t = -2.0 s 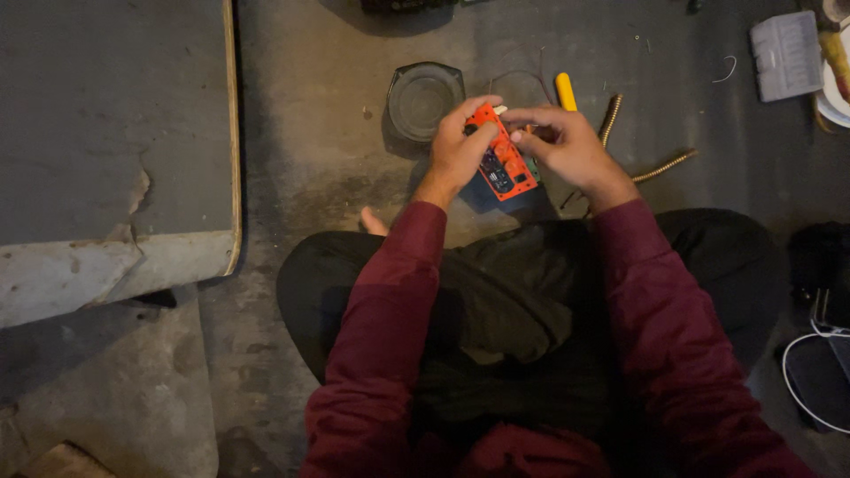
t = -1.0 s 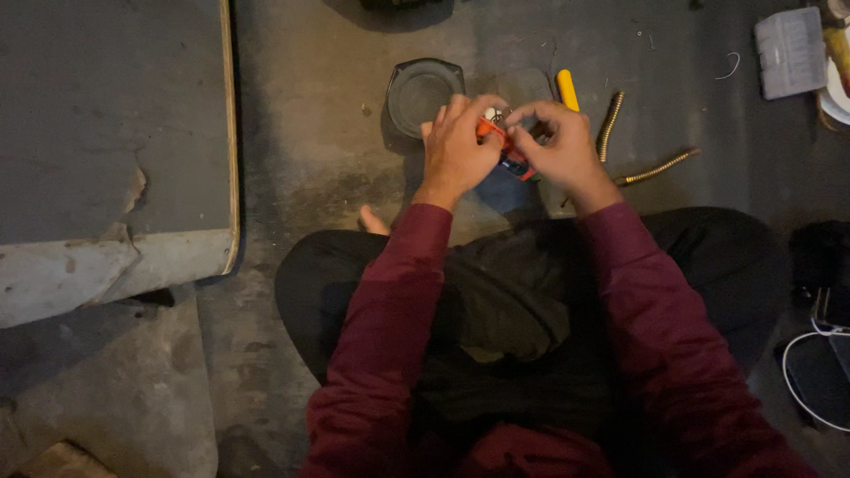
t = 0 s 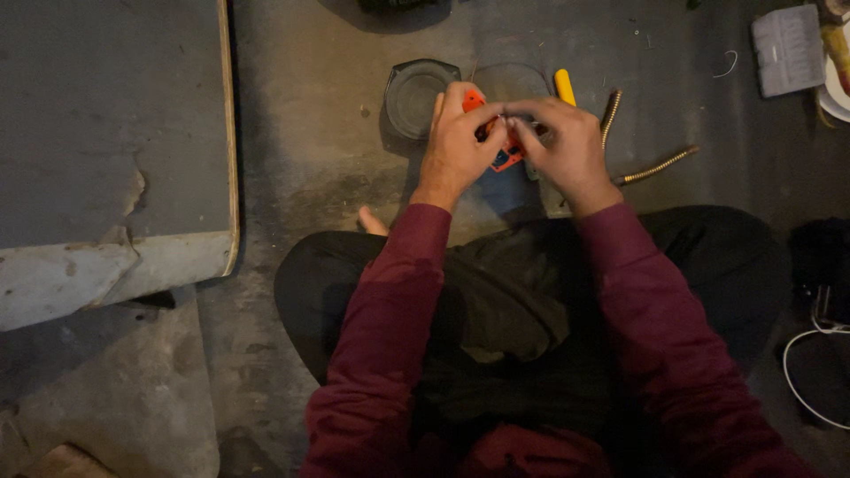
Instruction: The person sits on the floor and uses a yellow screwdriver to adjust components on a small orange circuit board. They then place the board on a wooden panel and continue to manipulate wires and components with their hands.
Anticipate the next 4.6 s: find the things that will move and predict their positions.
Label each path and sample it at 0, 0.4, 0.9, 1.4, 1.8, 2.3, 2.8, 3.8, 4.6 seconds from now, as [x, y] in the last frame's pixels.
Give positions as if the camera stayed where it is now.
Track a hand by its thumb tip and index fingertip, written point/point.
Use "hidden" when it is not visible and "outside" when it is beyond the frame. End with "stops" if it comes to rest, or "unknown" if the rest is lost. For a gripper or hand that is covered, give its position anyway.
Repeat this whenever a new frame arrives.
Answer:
orange circuit board: [497, 135] [494, 130] [494, 133] [497, 123] [496, 135] [499, 118] [495, 136] [507, 155] [506, 156]
left hand: [502, 123]/[501, 110] [503, 123]/[502, 110] [503, 122]/[502, 112] [509, 127]/[508, 118] [503, 124]/[504, 113] [510, 136]/[511, 124] [503, 130]/[507, 117] [478, 162]/[491, 124] [492, 160]/[488, 130]
right hand: [515, 122]/[510, 104] [516, 118]/[520, 112] [514, 120]/[522, 111] [527, 116]/[520, 127] [518, 120]/[525, 111] [522, 125]/[517, 128] [520, 126]/[527, 118] [529, 157]/[527, 115] [522, 165]/[527, 128]

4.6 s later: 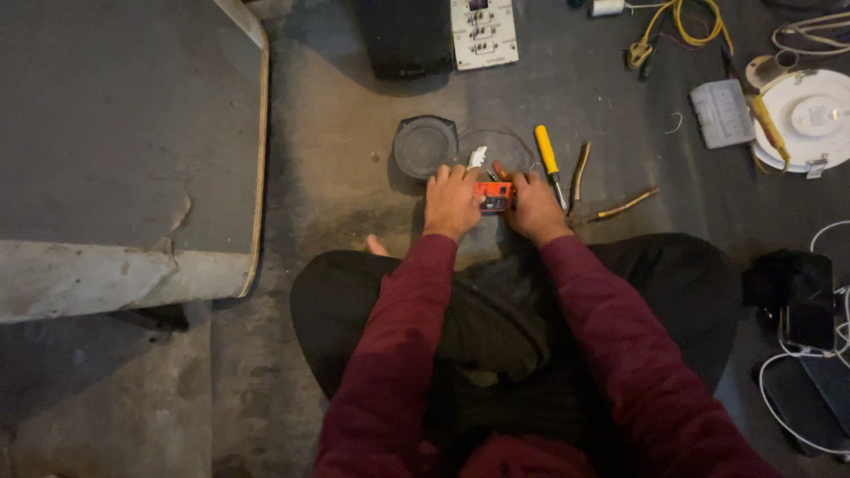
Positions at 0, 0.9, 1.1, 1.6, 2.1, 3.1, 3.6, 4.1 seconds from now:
orange circuit board: [493, 197] [485, 179] [486, 173] [491, 172] [493, 171] [505, 160] [521, 147] [515, 153]
small green-handled screwdriver: hidden [514, 156] [515, 152] [518, 166] [517, 172] [530, 165] [549, 156] [543, 160]
left hand: [481, 199]/[477, 174] [481, 176]/[468, 163] [483, 177]/[470, 155] [482, 176]/[472, 153] [481, 181]/[473, 153] [486, 170]/[469, 142] [450, 187]/[418, 123] [455, 186]/[422, 119]
right hand: [506, 205]/[509, 175] [508, 163]/[517, 142] [508, 161]/[515, 147] [511, 167]/[511, 155] [500, 171]/[508, 161] [508, 160]/[517, 145] [528, 144]/[538, 133] [521, 150]/[528, 141]

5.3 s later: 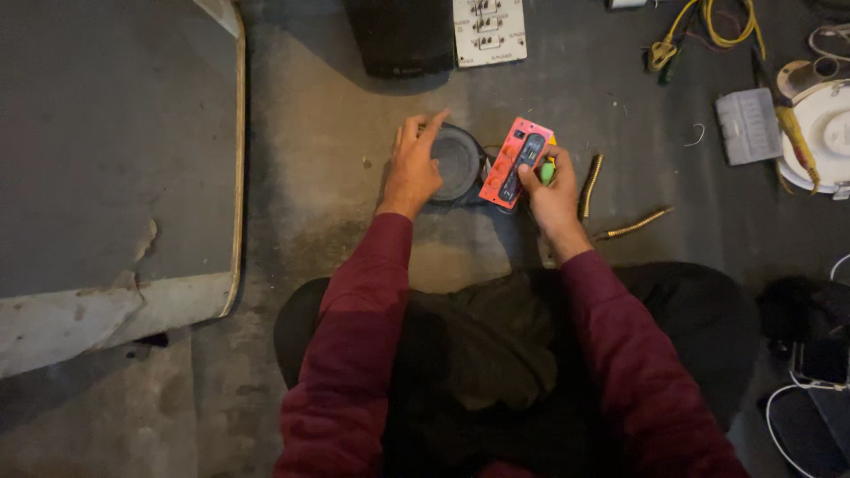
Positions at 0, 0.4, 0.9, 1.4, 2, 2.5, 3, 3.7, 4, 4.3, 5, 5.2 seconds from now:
orange circuit board: [517, 163] [517, 159] [518, 159] [516, 159] [533, 138] [513, 125] [532, 187] stops
round black speaker driver: [450, 163] [448, 164] [454, 165] [458, 167] [432, 148] hidden hidden hidden hidden hidden hidden hidden
black speaker cabinet with wooden back: [404, 37] [404, 37] [404, 37] [404, 37] [404, 37] [404, 37] [404, 37] [404, 37] [435, 144] [413, 107] [336, 3] [299, 51]
small green-handled screwdriver: [546, 173] [548, 169] [547, 169] [546, 168] [549, 172] [548, 138] [510, 60] [468, 72] [436, 71] [402, 31] [485, 19] [439, 116]
left hand: [434, 167]/[446, 112] [432, 169]/[448, 117] [446, 164]/[438, 117] [448, 169]/[441, 127] [447, 155]/[431, 111] [479, 111]/[476, 59] [452, 42]/outside [419, 95]/[384, 7] [407, 99]/outside [376, 64]/outside [318, 59]/[264, 24] [244, 148]/[201, 129]
right hand: [521, 165]/[533, 148] [525, 163]/[536, 150] [525, 161]/[535, 146] [524, 161]/[534, 147] [524, 166]/[540, 138] [524, 128]/[532, 102] [480, 50]/outside [453, 82]/outside [429, 112]/outside [390, 67]/outside outside [394, 124]/[425, 62]

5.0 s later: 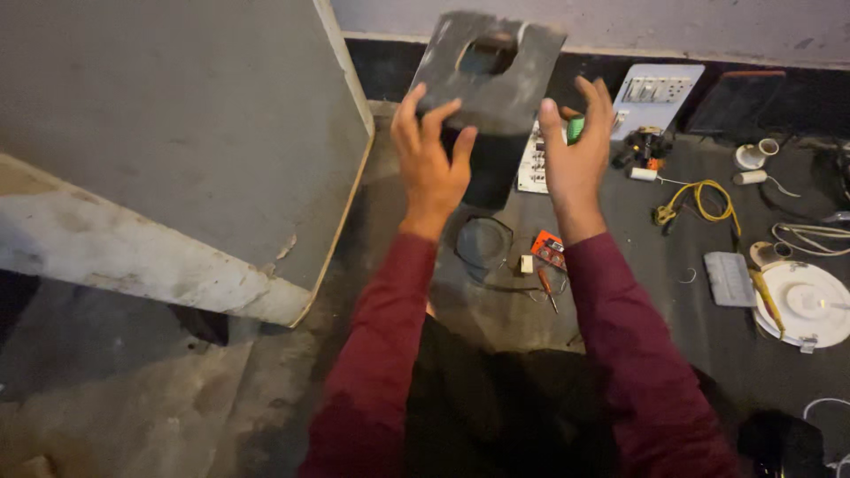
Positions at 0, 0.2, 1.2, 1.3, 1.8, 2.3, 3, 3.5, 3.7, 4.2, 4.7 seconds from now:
round black speaker driver: [483, 242] [483, 242] [483, 242] [478, 240] [479, 243] [524, 270] [535, 276] [539, 285] [541, 288] [544, 283] [548, 278]
black speaker cabinet with wooden back: [481, 106] [440, 128] [384, 203] [381, 204] [383, 206] [467, 175] [496, 182] [488, 181] [492, 181] [492, 176] [495, 170]
small green-handled screwdriver: [574, 129] [519, 184] [523, 235] [527, 226] [511, 241] [560, 261] [567, 276] [563, 282] [565, 279] [571, 274] [575, 276]
left hand: [473, 129]/[452, 105] [409, 169]/[387, 152] [314, 260]/[274, 229] [306, 266]/[267, 234] [311, 270]/[276, 237] [425, 262]/[378, 226] [488, 289]/[423, 253] [472, 273]/[414, 243] [471, 276]/[418, 242] [490, 250]/[476, 227] [490, 244]/[483, 225]
right hand: [546, 102]/[579, 75] [494, 180]/[511, 152] [506, 241]/[526, 244] [514, 238]/[531, 242] [496, 246]/[510, 241] [555, 265]/[562, 257] [550, 268]/[568, 268] [547, 278]/[556, 279] [550, 278]/[553, 280] [551, 268]/[559, 276] [551, 269]/[554, 280]

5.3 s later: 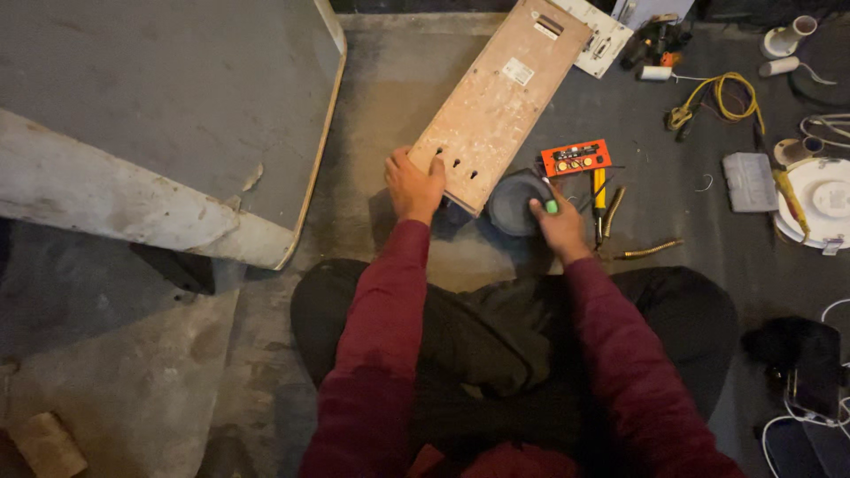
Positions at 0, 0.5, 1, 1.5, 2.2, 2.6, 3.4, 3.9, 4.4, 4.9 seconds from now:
round black speaker driver: [521, 203] [567, 171] [523, 178] [508, 168] [514, 175] [474, 239] [461, 239] [489, 246] [579, 201] [548, 214]
small green-handled screwdriver: [551, 206] [604, 186] [569, 179] [555, 176] [558, 187] [520, 233] [482, 246] [530, 230] [631, 187] [587, 194]
left hand: [438, 159]/[407, 149] [450, 163]/[420, 154] [454, 160]/[432, 162] [447, 158]/[425, 160] [443, 165]/[436, 160] [447, 164]/[455, 161] [456, 163]/[452, 161] [439, 169]/[442, 171] [471, 170]/[466, 142] [512, 189]/[498, 154]
right hand: [532, 203]/[547, 187] [581, 172]/[580, 182] [544, 170]/[542, 175] [533, 167]/[535, 162] [533, 185]/[540, 198] [495, 229]/[503, 213] [480, 244]/[473, 221] [507, 224]/[518, 211] [606, 183]/[621, 184] [571, 201]/[590, 202]

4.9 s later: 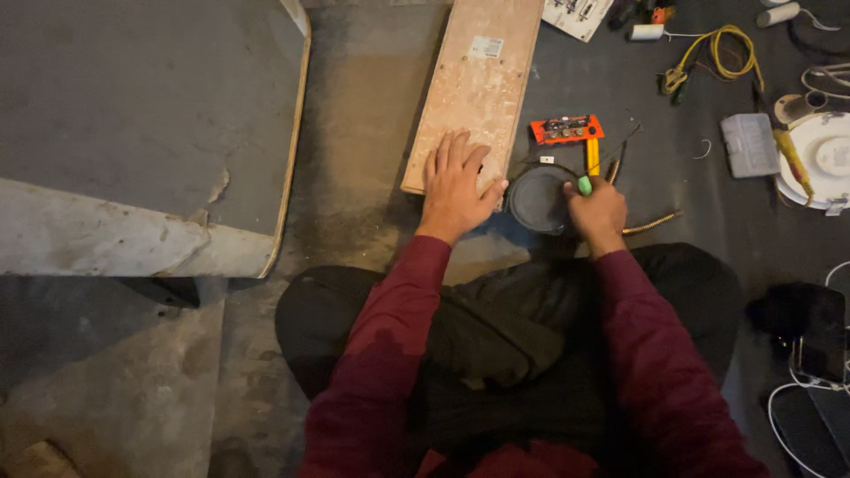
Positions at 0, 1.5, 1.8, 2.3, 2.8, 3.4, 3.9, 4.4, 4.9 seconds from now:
small green-handled screwdriver: [584, 186] [534, 129] [523, 124] [550, 103] [558, 148] [528, 156] [528, 156] hidden hidden
yellow screwdriver: [592, 158] [592, 158] [592, 158] [592, 158] [592, 158] [583, 150] [618, 119] [552, 131] [548, 132]
left hand: [502, 182]/[485, 144] [481, 164]/[480, 140] [480, 165]/[482, 141] [480, 165]/[481, 139] [518, 193]/[524, 172] [515, 198]/[521, 175] [480, 163]/[490, 138] [480, 170]/[489, 144] [482, 174]/[495, 146]
right hand: [567, 185]/[587, 184] [511, 141]/[522, 146] [500, 141]/[518, 141] [533, 134]/[554, 99] [558, 160]/[574, 158] [575, 165]/[593, 158] [599, 114]/[620, 122] [556, 122]/[559, 113] [546, 123]/[551, 117]

